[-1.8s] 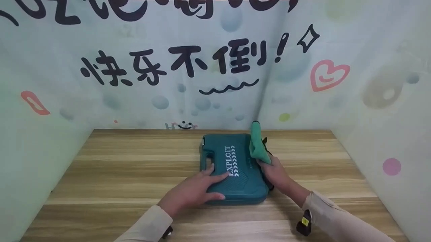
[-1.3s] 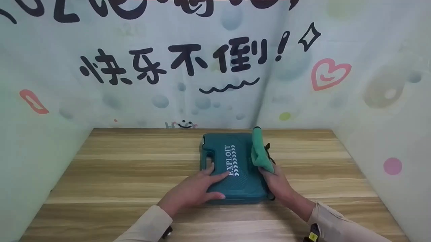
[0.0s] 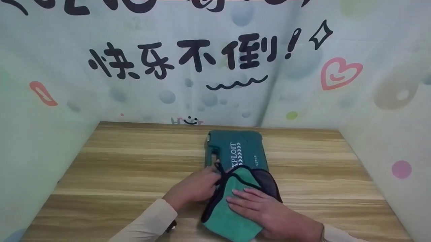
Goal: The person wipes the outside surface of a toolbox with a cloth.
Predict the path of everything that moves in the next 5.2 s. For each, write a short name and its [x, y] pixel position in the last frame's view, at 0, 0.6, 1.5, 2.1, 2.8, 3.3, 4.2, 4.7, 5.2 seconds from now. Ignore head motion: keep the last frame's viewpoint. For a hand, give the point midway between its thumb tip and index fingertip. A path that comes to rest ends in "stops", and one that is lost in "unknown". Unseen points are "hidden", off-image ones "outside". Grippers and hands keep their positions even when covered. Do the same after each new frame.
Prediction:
green cloth with dark trim: [239, 203] [218, 215] [217, 218] [246, 216] [267, 212] [257, 215] [213, 217] [201, 219] [232, 217]
right hand: [234, 214] [211, 228] [214, 228] [242, 221] [266, 211] [254, 213] [210, 217] [200, 218] [230, 219]

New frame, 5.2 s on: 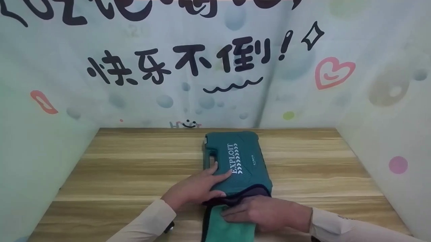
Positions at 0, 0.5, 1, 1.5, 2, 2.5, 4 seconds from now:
green cloth with dark trim: [232, 218] [263, 213] [275, 206] [279, 191] [287, 171] [285, 154] [280, 161]
right hand: [230, 219] [264, 210] [276, 198] [284, 181] [287, 156] [289, 138] [279, 155]

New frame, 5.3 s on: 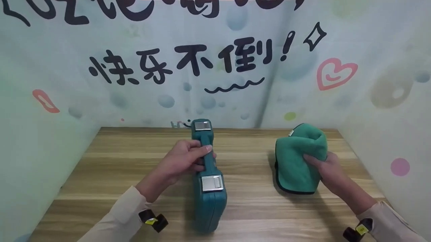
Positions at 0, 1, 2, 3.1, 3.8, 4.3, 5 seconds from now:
teal plastic toolbox: [208, 176] [234, 188] [234, 187] [234, 172] [235, 168] [236, 166] [236, 161]
green cloth with dark trim: [300, 158] [287, 157] [274, 153] [268, 162] [269, 168] [268, 155] [264, 133]
left hand: [210, 143] [267, 169] [231, 197] [232, 182] unknown
right hand: [303, 146] [288, 146] [273, 146] [263, 165] [265, 171] [266, 159] [261, 134]

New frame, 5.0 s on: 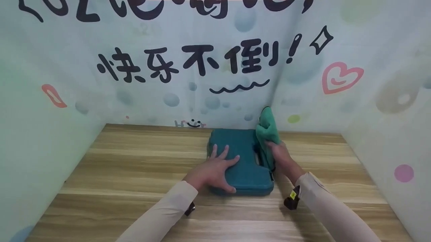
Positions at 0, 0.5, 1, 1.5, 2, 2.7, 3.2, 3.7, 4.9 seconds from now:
green cloth with dark trim: [267, 134] [263, 130] [268, 141] [273, 159] [258, 168] [252, 151] [253, 158] [254, 162] [263, 136]
right hand: [265, 136] [264, 136] [266, 145] [270, 165] [267, 165] [261, 150] [261, 157] [261, 163] [263, 136]

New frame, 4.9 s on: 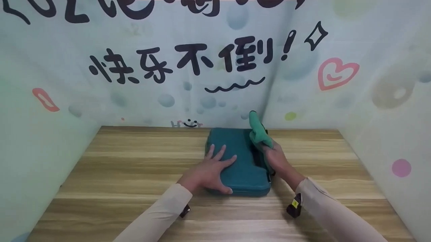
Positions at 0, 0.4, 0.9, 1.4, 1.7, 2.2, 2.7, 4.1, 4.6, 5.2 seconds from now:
green cloth with dark trim: [260, 134] [253, 128] [243, 132] [227, 133] [223, 133] [218, 134] [218, 134] [222, 153] [223, 154] [233, 135]
left hand: [234, 169] [234, 169] [234, 169] [233, 169] [233, 169] [232, 170] [223, 168] [221, 171] [219, 170] [218, 168]
right hand: [260, 134] [255, 130] [246, 129] [230, 129] [224, 129] [218, 130] [219, 130] [221, 156] [227, 155] [236, 133]

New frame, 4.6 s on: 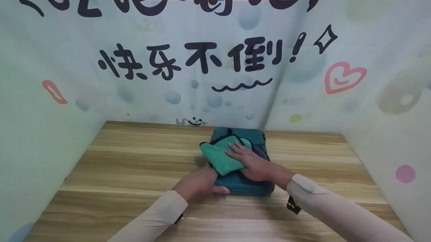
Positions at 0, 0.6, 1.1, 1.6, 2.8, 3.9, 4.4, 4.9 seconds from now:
green cloth with dark trim: [228, 153] [238, 134] [241, 131] [238, 138] [247, 184] [236, 182] [234, 179] [230, 167]
left hand: [224, 169] [222, 166] [222, 167] [223, 167] [220, 167] [216, 167] [213, 165] [220, 169]
right hand: [232, 154] [241, 133] [244, 129] [243, 138] [253, 181] [237, 180] [233, 177] [230, 164]

